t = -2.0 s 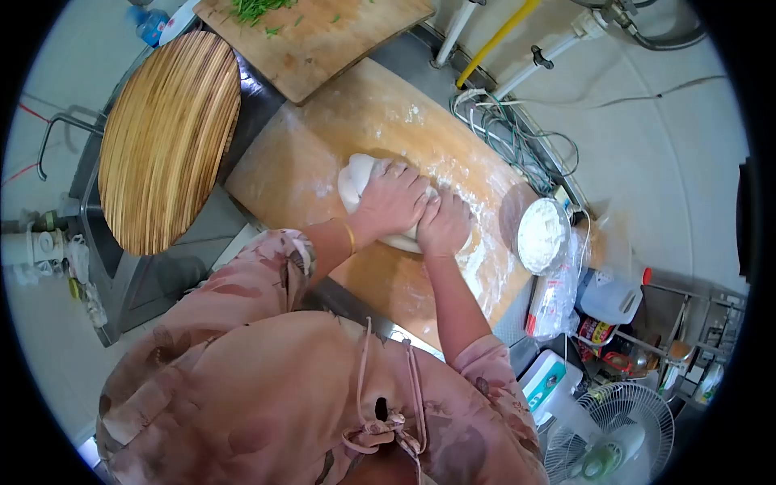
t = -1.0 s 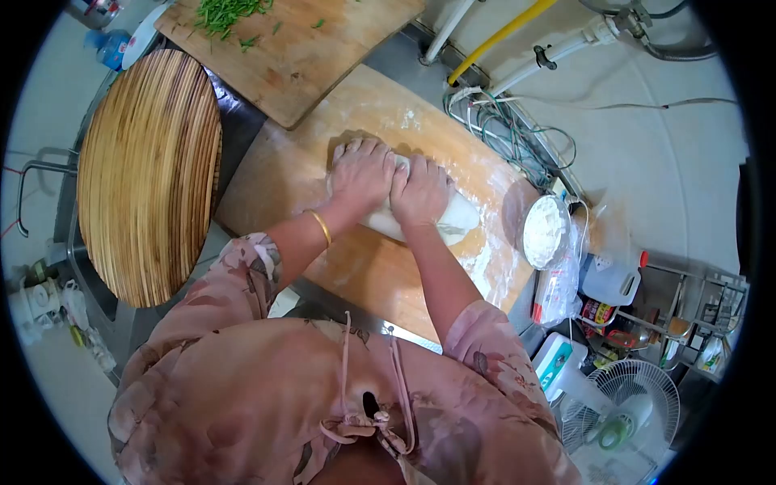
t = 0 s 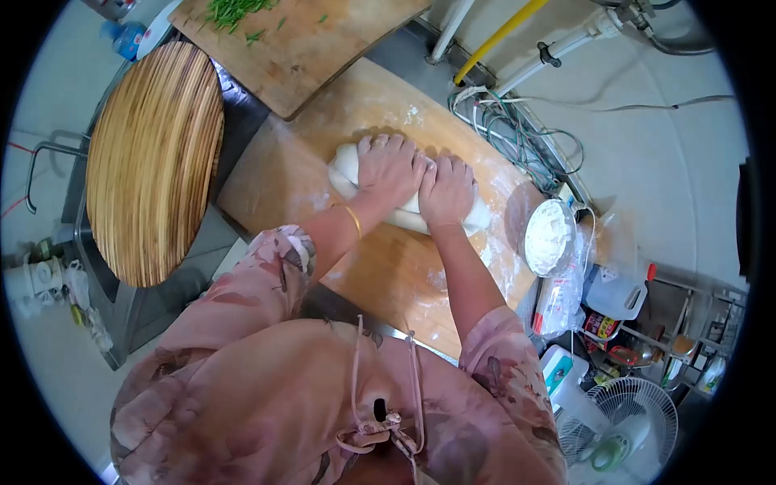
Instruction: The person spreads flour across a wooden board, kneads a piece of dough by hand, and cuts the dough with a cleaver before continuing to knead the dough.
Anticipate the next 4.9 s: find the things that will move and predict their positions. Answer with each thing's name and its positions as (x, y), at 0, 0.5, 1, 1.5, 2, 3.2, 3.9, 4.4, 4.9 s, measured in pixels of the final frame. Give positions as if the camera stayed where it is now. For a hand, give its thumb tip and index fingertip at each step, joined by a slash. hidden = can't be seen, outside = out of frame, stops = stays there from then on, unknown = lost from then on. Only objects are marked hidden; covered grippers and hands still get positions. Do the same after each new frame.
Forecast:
white dough, main piece: (407, 192) (388, 247) (400, 214) (410, 271) (400, 254) (415, 236) (425, 244) stops
white dough, second piece: hidden hidden hidden hidden hidden hidden (284, 164) (263, 181) (247, 192)
steel cleaver: (521, 366) (521, 366) (521, 366) (521, 366) (505, 376) (400, 225) (500, 405) (503, 369) hidden
left hand: (418, 157)/(409, 149) (382, 232)/(375, 215) (398, 169)/(393, 156) (370, 283)/(411, 240) (384, 262)/(402, 223) (369, 264)/(376, 203) (291, 186)/(274, 137) (291, 238)/(261, 188) (148, 271)/(167, 258)
right hand: (428, 167)/(438, 161) (384, 237)/(401, 226) (405, 182)/(420, 176) (464, 337)/(491, 328) (470, 404)/(475, 398) (397, 299)/(416, 298) (458, 417)/(470, 418) (458, 389)/(472, 391) (292, 244)/(260, 214)

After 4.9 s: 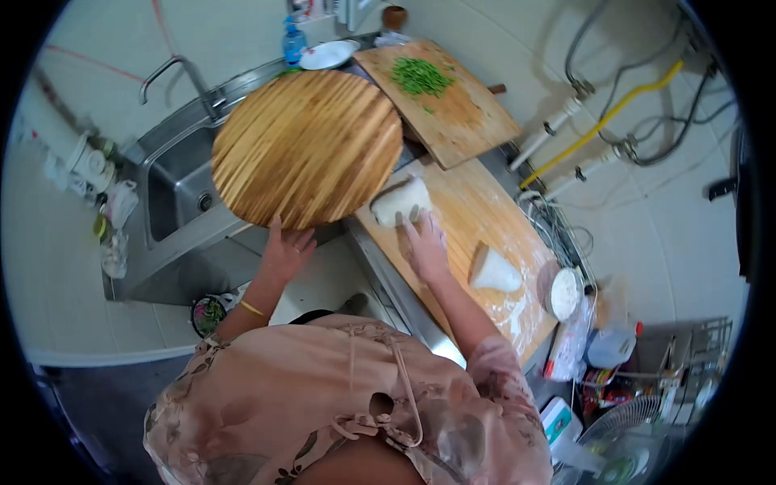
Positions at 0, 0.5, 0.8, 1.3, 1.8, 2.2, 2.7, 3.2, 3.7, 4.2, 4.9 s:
white dough, main piece: (493, 270) (493, 270) (491, 268) (488, 265) (486, 260) (488, 254) (486, 240) (410, 205) (406, 209) (406, 209) (395, 222)
white dough, second piece: (400, 201) (396, 206) (368, 138) hidden hidden hidden hidden hidden hidden hidden hidden
round striped wooden lid: (307, 149) (295, 102) (299, 98) (319, 130) stops
large floured wooden board: (463, 257) (463, 257) (463, 257) (463, 257) (463, 257) (463, 257) (463, 257) (463, 257) (463, 257) (468, 262) (450, 270)
left hand: (282, 217)/(298, 220) (236, 122)/(257, 127) (240, 119)/(263, 122) (286, 184)/(300, 187) (413, 263)/(412, 236) (473, 289)/(491, 244) (478, 252)/(488, 223) (400, 195)/(407, 204) (394, 195)/(392, 186) (407, 188)/(391, 182) (394, 245)/(394, 203)
right hand: (412, 249)/(407, 218) (398, 214)/(408, 190) (372, 136)/(372, 132) (484, 249)/(504, 239) (478, 255)/(508, 254) (559, 297)/(571, 292) (542, 311)/(544, 307) (489, 260)/(513, 258) (489, 292)/(513, 288) (525, 348)/(519, 365) (444, 313)/(482, 310)

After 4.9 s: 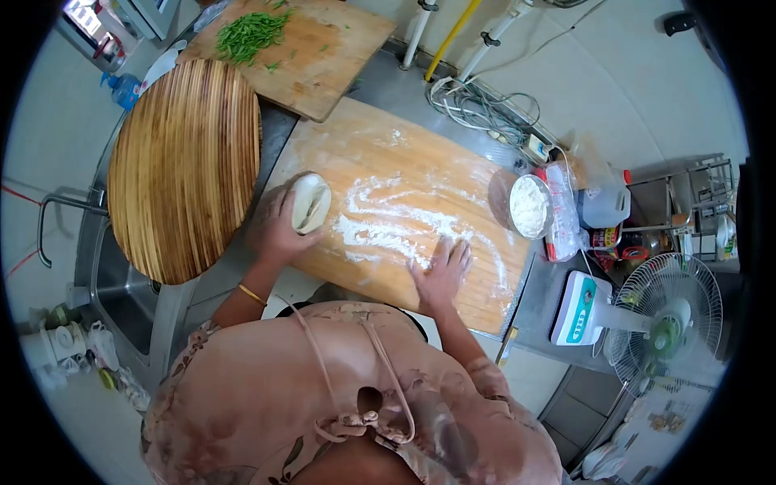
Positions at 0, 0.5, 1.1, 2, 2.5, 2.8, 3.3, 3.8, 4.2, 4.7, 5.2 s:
white dough, main piece: (307, 204) (305, 201) (399, 224) (394, 242) (393, 223) (386, 250) (402, 225) (398, 221) (405, 229) (403, 225) (404, 205)
left hand: (318, 232)/(291, 189) (305, 198)/(301, 185) (409, 227)/(405, 202) (398, 231)/(397, 222) (395, 181)/(393, 186) (394, 220)/(386, 219) (398, 196)/(391, 184) (396, 171)/(397, 174) (404, 210)/(398, 204) (397, 189)/(400, 198) (407, 171)/(400, 165)
right hand: (412, 264)/(450, 238) (332, 244)/(339, 206) (392, 225)/(405, 202) (397, 233)/(402, 221) (408, 187)/(409, 189) (393, 219)/(397, 220) (423, 197)/(422, 193) (411, 167)/(411, 178) (405, 210)/(410, 207) (420, 187)/(415, 197) (413, 173)/(420, 174)

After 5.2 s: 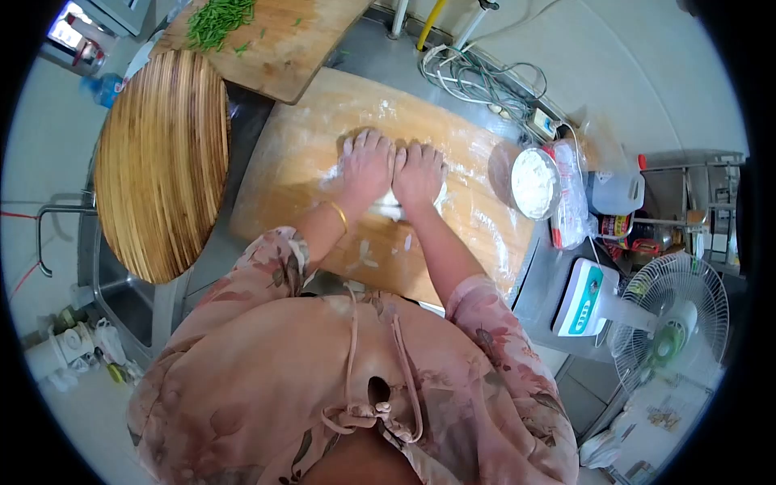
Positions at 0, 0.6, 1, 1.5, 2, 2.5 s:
white dough, main piece: (393, 188) (399, 207) stops
left hand: (394, 151)/(387, 145) (379, 118)/(401, 127) (477, 190)/(475, 123) (431, 218)/(432, 140) (286, 317)/(298, 321) (289, 300)/(290, 297)
right hand: (401, 154)/(410, 153) (458, 171)/(492, 121) (577, 163)/(498, 120) (424, 237)/(423, 215) (569, 302)/(548, 260) (430, 323)/(431, 319)

